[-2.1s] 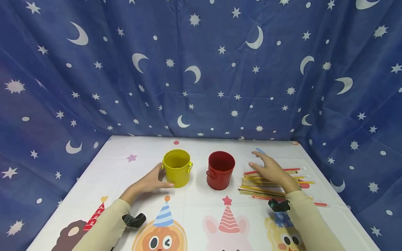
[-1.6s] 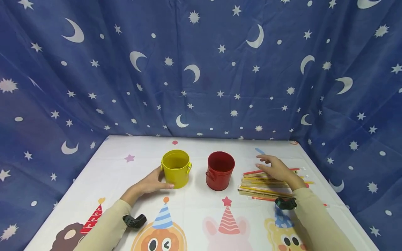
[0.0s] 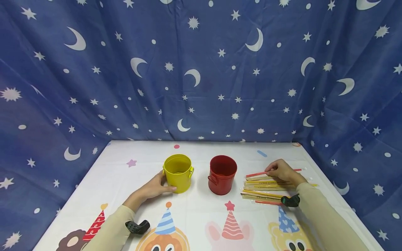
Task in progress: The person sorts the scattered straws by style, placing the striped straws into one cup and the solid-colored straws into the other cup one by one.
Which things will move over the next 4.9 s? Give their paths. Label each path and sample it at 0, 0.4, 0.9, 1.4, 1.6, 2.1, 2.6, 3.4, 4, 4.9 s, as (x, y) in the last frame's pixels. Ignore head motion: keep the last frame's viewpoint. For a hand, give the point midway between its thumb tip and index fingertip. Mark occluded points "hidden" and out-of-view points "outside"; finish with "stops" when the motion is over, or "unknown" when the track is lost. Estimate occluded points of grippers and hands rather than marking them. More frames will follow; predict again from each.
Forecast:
red wrapped straw: (273, 172) (273, 166) (271, 148) (256, 137) (251, 131) (235, 118) (214, 115) (184, 138) (173, 144) (173, 144)
right hand: (265, 173) (267, 166) (268, 147) (254, 135) (248, 130) (233, 118) (212, 114) (182, 134) (184, 141) (206, 149)

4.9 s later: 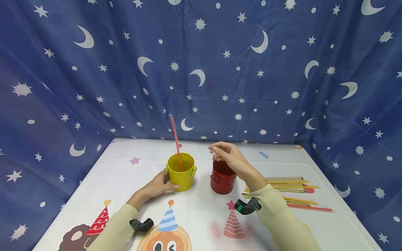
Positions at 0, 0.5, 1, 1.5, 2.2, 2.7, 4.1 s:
right hand: (210, 149) (234, 150) (250, 158) (259, 161) (267, 168) (269, 180) (271, 180)

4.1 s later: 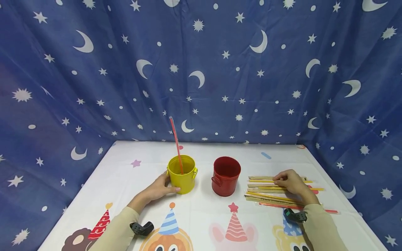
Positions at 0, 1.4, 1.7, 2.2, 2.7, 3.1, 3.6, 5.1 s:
yellow wrapped straw: (279, 181) (278, 167) (273, 162) (266, 152) (254, 142) (241, 138) (225, 129) (191, 141)
right hand: (273, 181) (273, 165) (271, 161) (265, 150) (253, 142) (242, 134) (226, 125) (191, 139)

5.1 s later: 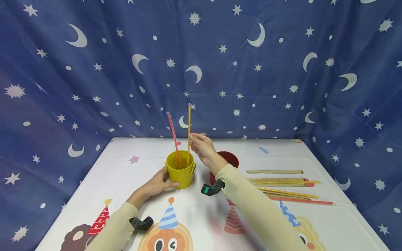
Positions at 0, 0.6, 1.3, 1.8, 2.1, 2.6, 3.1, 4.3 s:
yellow wrapped straw: (189, 137) (180, 140) stops
right hand: (189, 135) (188, 138) (204, 147) (232, 150) (245, 159) (260, 170) (268, 179) (269, 183)

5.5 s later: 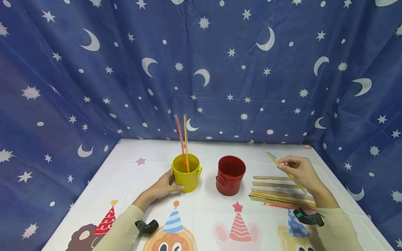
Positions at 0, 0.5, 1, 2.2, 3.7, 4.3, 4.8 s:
yellow wrapped straw: (286, 172) (287, 162) (273, 160) (224, 133) (193, 145) (187, 144) (187, 144)
right hand: (278, 164) (286, 157) (273, 154) (231, 116) (194, 139) (202, 139) (211, 136)

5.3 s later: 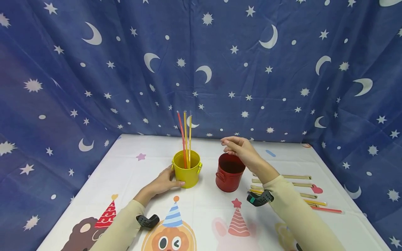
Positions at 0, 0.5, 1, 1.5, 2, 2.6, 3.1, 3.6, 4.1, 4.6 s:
yellow wrapped straw: (296, 199) (296, 199) (296, 199) (296, 199) (288, 196) (286, 195) (284, 193) (285, 182) (286, 169) (285, 159)
right hand: (222, 141) (238, 155) (256, 171) (270, 187) (276, 193) (275, 194) (275, 192) (278, 180) (284, 165) (284, 157)

